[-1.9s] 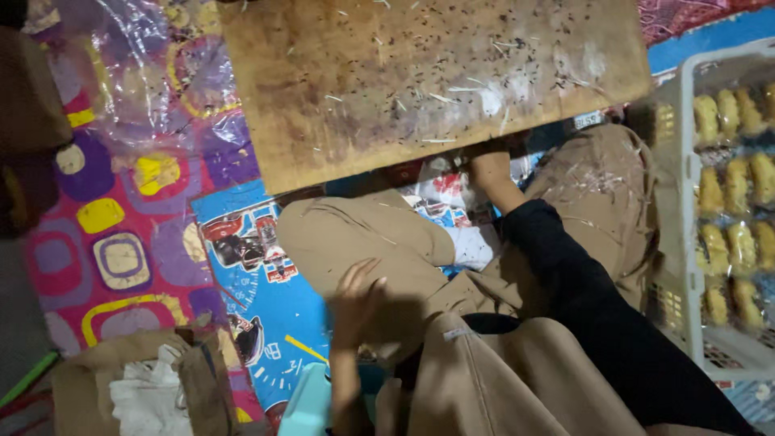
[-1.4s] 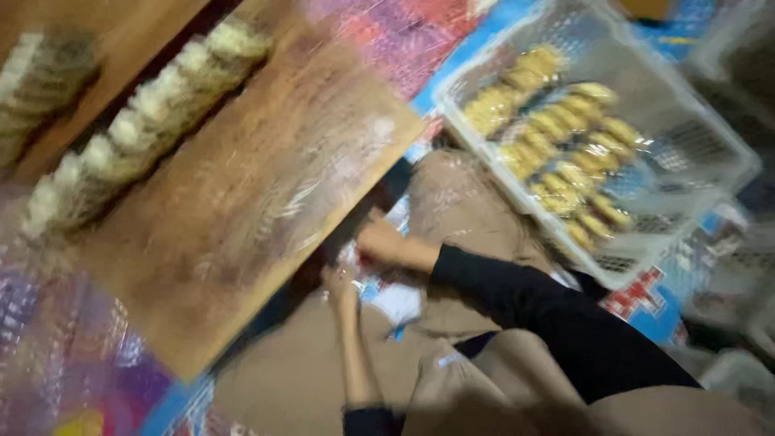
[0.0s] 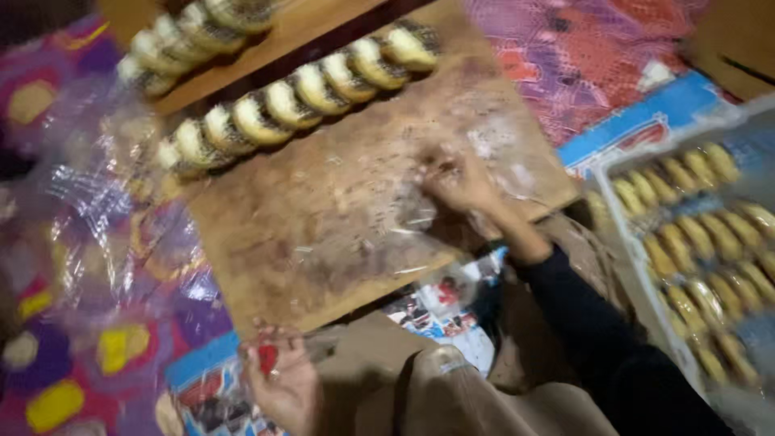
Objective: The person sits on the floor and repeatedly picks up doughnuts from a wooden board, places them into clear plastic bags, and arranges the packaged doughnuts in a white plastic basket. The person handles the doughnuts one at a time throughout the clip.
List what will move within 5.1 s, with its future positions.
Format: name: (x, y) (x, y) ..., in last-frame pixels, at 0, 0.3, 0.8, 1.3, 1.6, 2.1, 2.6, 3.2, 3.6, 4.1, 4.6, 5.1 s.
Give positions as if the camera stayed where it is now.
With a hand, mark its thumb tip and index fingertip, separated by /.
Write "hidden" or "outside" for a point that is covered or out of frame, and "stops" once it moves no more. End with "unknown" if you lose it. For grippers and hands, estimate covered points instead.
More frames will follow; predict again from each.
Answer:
doughnut with chocolate sprinkles and cheese: (409, 48) (418, 41) (446, 148) (445, 145) (441, 146) (441, 144) (445, 140) (443, 137) (438, 238) (409, 249) (402, 387) (403, 426)
clear plastic bag with red logo: (271, 356) (264, 397) (262, 396) (279, 409) (281, 410) (286, 406) (283, 408) (283, 406) (293, 405) (309, 389) (391, 380) outside
left hand: (255, 351)/(255, 342) (244, 397)/(243, 375) (250, 391)/(254, 377) (262, 404)/(261, 394) (266, 405)/(265, 396) (269, 400)/(267, 392) (269, 401)/(268, 395) (269, 399)/(269, 390) (281, 393)/(281, 386) (276, 398)/(300, 369) (342, 380)/(357, 327) (401, 425)/(390, 335)
right hand: (425, 193)/(425, 173) (402, 61)/(456, 23) (483, 185)/(491, 117) (464, 181)/(476, 174) (476, 177)/(483, 167) (446, 161)/(477, 117) (444, 149)/(472, 94) (436, 160)/(474, 97) (450, 254)/(451, 192) (407, 272)/(440, 215) (415, 405)/(456, 335) (457, 432)/(477, 363)

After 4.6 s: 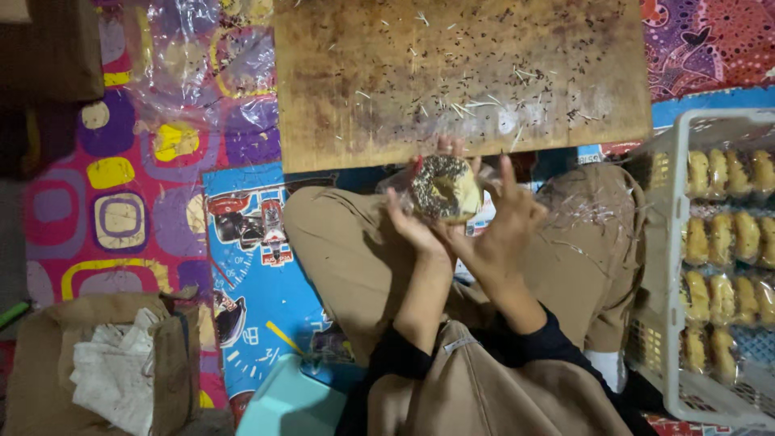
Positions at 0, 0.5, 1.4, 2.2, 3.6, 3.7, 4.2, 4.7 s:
doughnut with chocolate sprinkles and cheese: (444, 189) (437, 188) (469, 251) (439, 252) (421, 188) (418, 175) (421, 184) (421, 184)
clear plastic bag with red logo: (434, 187) (429, 180) (465, 248) (443, 253) (423, 190) (419, 179) (421, 187) (421, 187)
clear plastic bag with red logo: (478, 197) (478, 197) (478, 197) (478, 197) (467, 191) (468, 193) (583, 190) (352, 179)
left hand: (383, 185)/(413, 149) (431, 215)/(450, 149) (457, 288)/(457, 286) (417, 276)/(417, 270) (424, 191)/(419, 178) (438, 196)/(431, 180) (554, 213)/(551, 170) (335, 170)/(334, 160)
right hand: (438, 228)/(515, 165) (478, 236)/(535, 169) (469, 304)/(473, 291) (466, 268)/(455, 256) (470, 181)/(456, 158) (469, 176)/(467, 160) (539, 175)/(562, 134) outside

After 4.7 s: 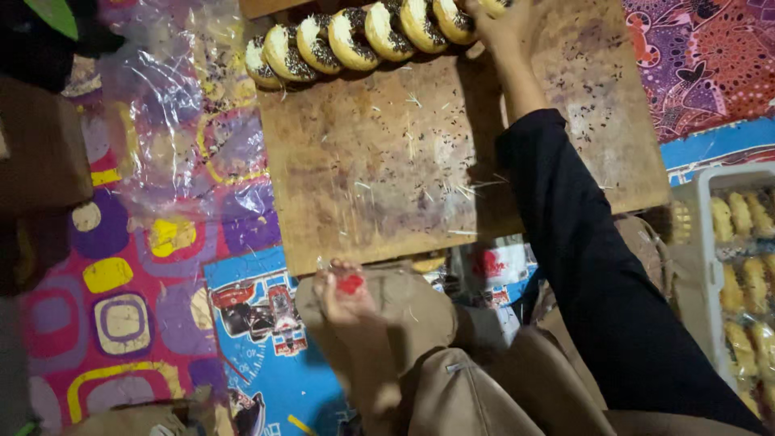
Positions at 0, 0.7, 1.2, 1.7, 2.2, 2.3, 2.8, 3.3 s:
doughnut with chocolate sprinkles and cheese: (490, 7) (530, 45) (492, 143) (470, 198) (492, 398) (496, 401) (505, 411) (486, 396)
clear plastic bag with red logo: (348, 286) (329, 289) (360, 258) (394, 277) (402, 313) (398, 315) (399, 329) (399, 328)
left hand: (328, 282)/(326, 269) (307, 282)/(314, 267) (320, 268)/(341, 249) (341, 297)/(364, 264) (370, 330)/(376, 282) (371, 334)/(376, 285) (381, 354)/(374, 304) (387, 339)/(370, 292)
right hand: (474, 8)/outside (525, 84)/(586, 6) (494, 175)/(544, 118) (463, 210)/(527, 156) (475, 415)/(604, 343) (478, 429)/(609, 346) outside/(610, 349) (469, 415)/(583, 378)

